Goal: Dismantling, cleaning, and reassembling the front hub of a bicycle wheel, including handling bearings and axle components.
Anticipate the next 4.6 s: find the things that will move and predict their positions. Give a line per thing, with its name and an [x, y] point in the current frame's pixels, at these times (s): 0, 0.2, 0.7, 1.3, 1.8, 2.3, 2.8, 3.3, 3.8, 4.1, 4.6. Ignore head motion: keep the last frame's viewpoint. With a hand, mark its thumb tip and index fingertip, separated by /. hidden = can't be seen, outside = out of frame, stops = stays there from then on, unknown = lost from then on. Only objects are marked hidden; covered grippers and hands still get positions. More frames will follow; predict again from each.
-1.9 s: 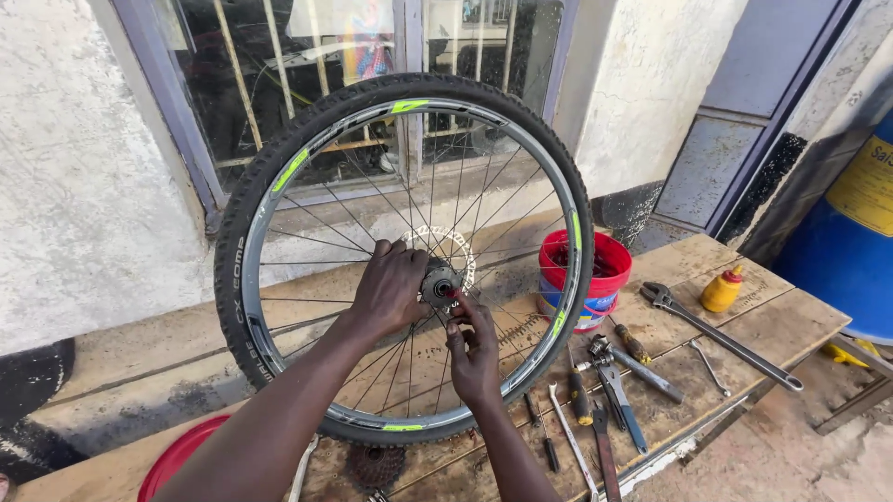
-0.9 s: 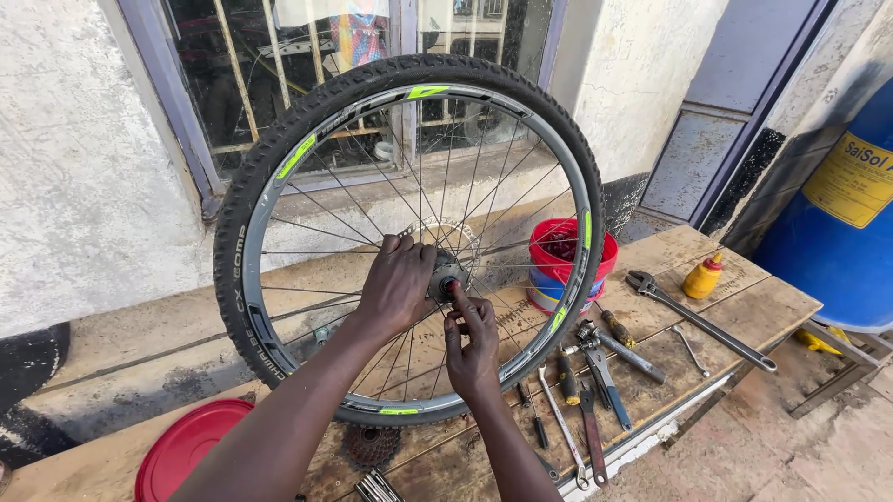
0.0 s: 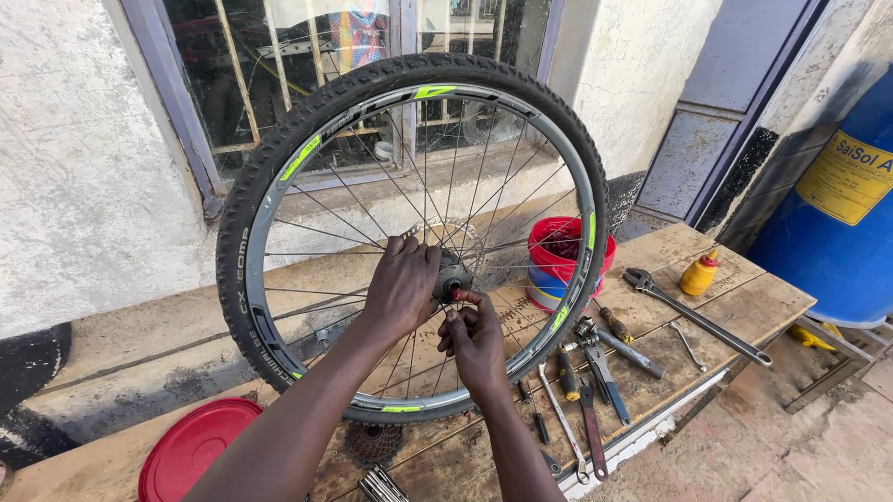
bicycle wheel with black tire: [420, 244] [419, 243] [419, 246] [420, 247] [418, 251] [421, 252] [423, 251] [422, 249] [413, 250] [394, 243] [391, 247]
left hand: [432, 304]/[430, 264] [432, 303]/[430, 262] [439, 301]/[432, 261] [451, 279]/[433, 265] [435, 300]/[432, 268] [434, 289]/[432, 275] [442, 308]/[435, 267] [439, 306]/[432, 268] [444, 306]/[433, 269] [423, 299]/[412, 258] [414, 288]/[398, 257]
right hand: [456, 314]/[455, 296] [457, 319]/[460, 294] [445, 327]/[464, 289] [431, 324]/[460, 284] [463, 311]/[459, 285] [485, 303]/[454, 294] [498, 313]/[472, 295] [449, 326]/[465, 287] [458, 315]/[454, 296] [641, 249]/[636, 236] [582, 248]/[568, 230]

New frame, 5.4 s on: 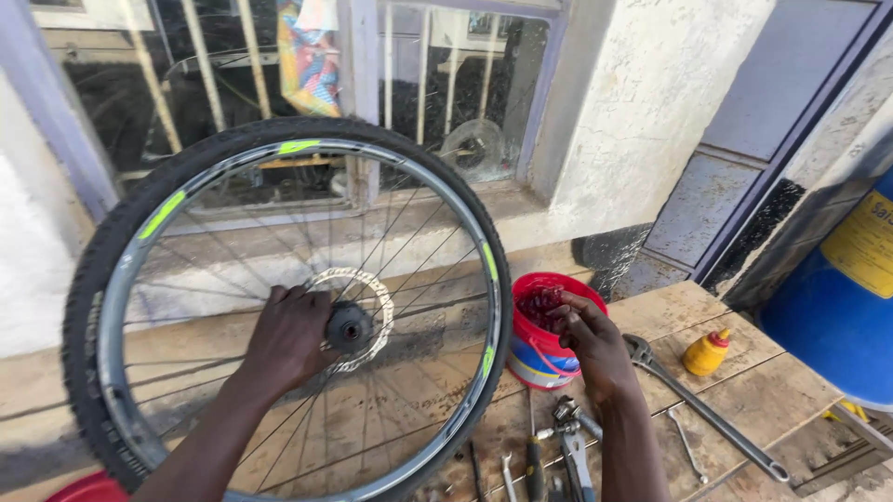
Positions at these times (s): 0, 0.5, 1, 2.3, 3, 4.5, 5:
bicycle wheel with black tire: [304, 318] [300, 333] [319, 347] stops
left hand: [339, 352]/[326, 317] [341, 375]/[325, 334] [322, 391]/[344, 360] [326, 396]/[341, 378] [331, 393]/[341, 380] [338, 393]/[347, 378] [333, 389]/[347, 376]
right hand: [572, 320]/[560, 297] [387, 410]/[369, 400] [413, 421]/[383, 424] [465, 435]/[418, 423] [369, 476]/[395, 403] [337, 477]/[421, 410] [371, 497]/[433, 424]

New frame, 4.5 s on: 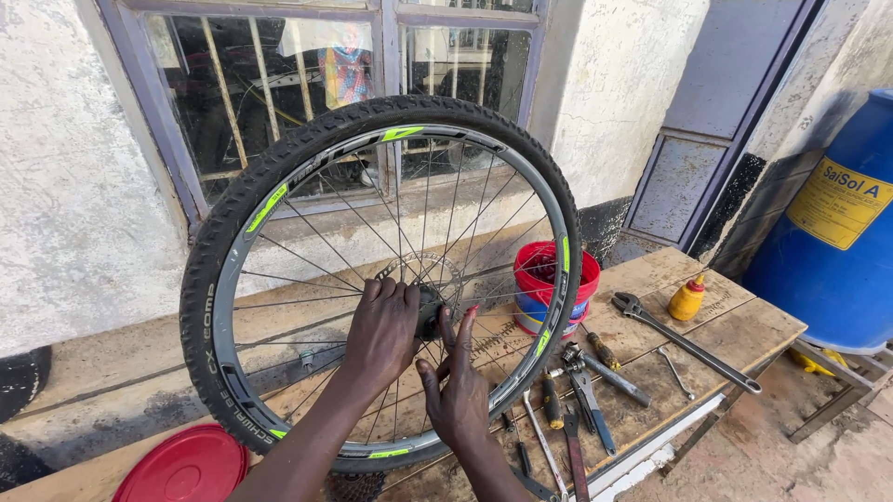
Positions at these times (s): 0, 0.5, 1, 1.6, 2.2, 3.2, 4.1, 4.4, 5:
left hand: [404, 318]/[411, 306] [400, 316]/[411, 305] [420, 345]/[404, 301] [414, 339]/[404, 296] [413, 339]/[407, 300] [412, 337]/[404, 298] [395, 320]/[405, 303] stops
right hand: [421, 360]/[473, 312] [450, 362]/[482, 323] [580, 317]/[576, 297] [600, 296]/[581, 286] [586, 307]/[584, 287] [597, 295]/[595, 273] [448, 348]/[443, 319] [434, 353]/[436, 321] [430, 352]/[432, 321]

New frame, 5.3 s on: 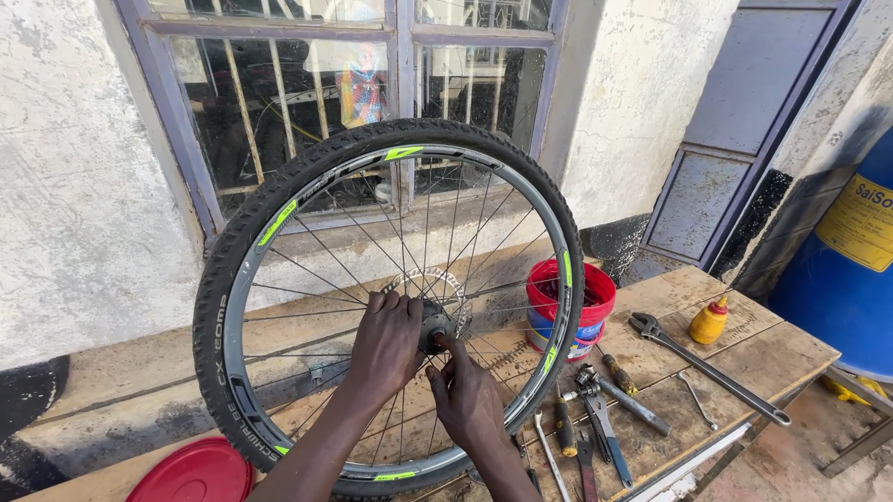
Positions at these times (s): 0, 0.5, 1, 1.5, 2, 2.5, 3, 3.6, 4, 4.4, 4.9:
left hand: [399, 338]/[412, 315] [418, 341]/[414, 319] [411, 330]/[415, 322] [395, 340]/[413, 316] [427, 356]/[414, 319] [414, 344]/[415, 324] [405, 341]/[414, 325] [410, 339]/[416, 325] [414, 341]/[416, 322] [421, 352]/[415, 321] [415, 345]/[414, 322]
right hand: [432, 369]/[437, 341] [458, 355]/[440, 341] [452, 343]/[436, 338] [450, 353]/[440, 336] [451, 378]/[452, 347] [449, 381]/[443, 344] [446, 372]/[443, 347] [433, 388]/[443, 341] [434, 373]/[442, 352] stops

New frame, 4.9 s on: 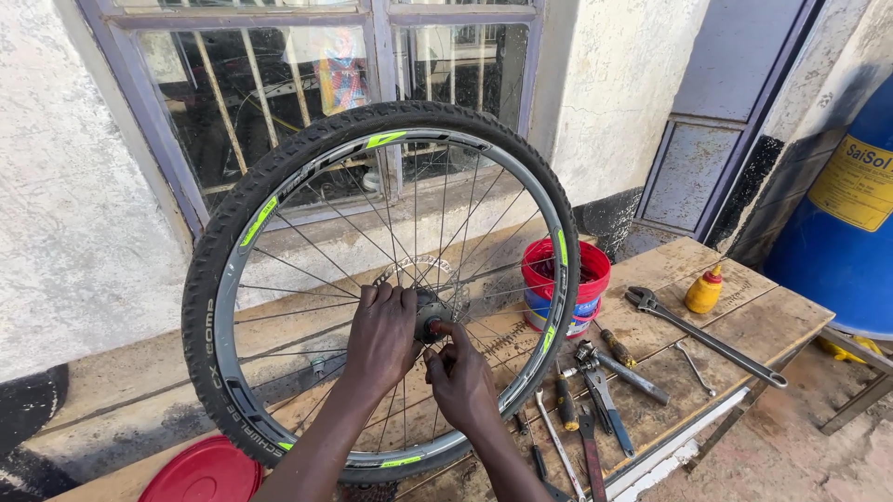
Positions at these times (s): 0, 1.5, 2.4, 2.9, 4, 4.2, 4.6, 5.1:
bicycle wheel with black tire: [391, 294] [361, 248] [270, 254] [351, 277] [369, 272] stops
small black-handled screwdriver: [536, 450] [536, 450] [536, 450] [556, 436] [458, 332] [455, 329] [448, 333] [457, 331]
left hand: [411, 330]/[409, 307] [368, 336]/[313, 352] [352, 321]/[312, 337] [403, 335]/[385, 316] [418, 330]/[389, 304] stops
right hand: [430, 354]/[431, 328] [394, 438]/[395, 367] [557, 365]/[574, 347] [546, 436]/[570, 420] [452, 339]/[468, 303] [449, 335]/[464, 301] [441, 336]/[454, 305] [448, 327]/[470, 309]

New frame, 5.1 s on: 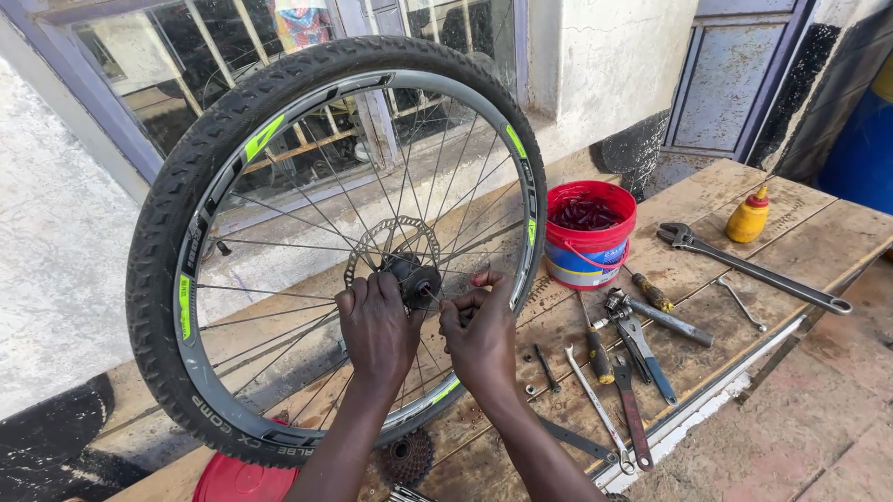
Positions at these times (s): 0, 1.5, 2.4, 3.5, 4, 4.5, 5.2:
bicycle wheel with black tire: [363, 255] [361, 257] [441, 241] [365, 286] [359, 293] [340, 266] [374, 265]
small black-handled screwdriver: [459, 310] [488, 330] [486, 332] [470, 326] [487, 323] [479, 338] [466, 327]
left hand: [421, 306]/[390, 283] [423, 314]/[390, 289] [424, 290]/[373, 303] [424, 314]/[367, 291] [421, 318]/[367, 291] [372, 300]/[372, 267] [405, 290]/[406, 266]
right hand: [451, 305]/[472, 282] [488, 328]/[504, 311] [483, 339]/[524, 306] [473, 328]/[490, 295] [500, 322]/[502, 287] [475, 328]/[463, 293] [446, 322]/[449, 283]

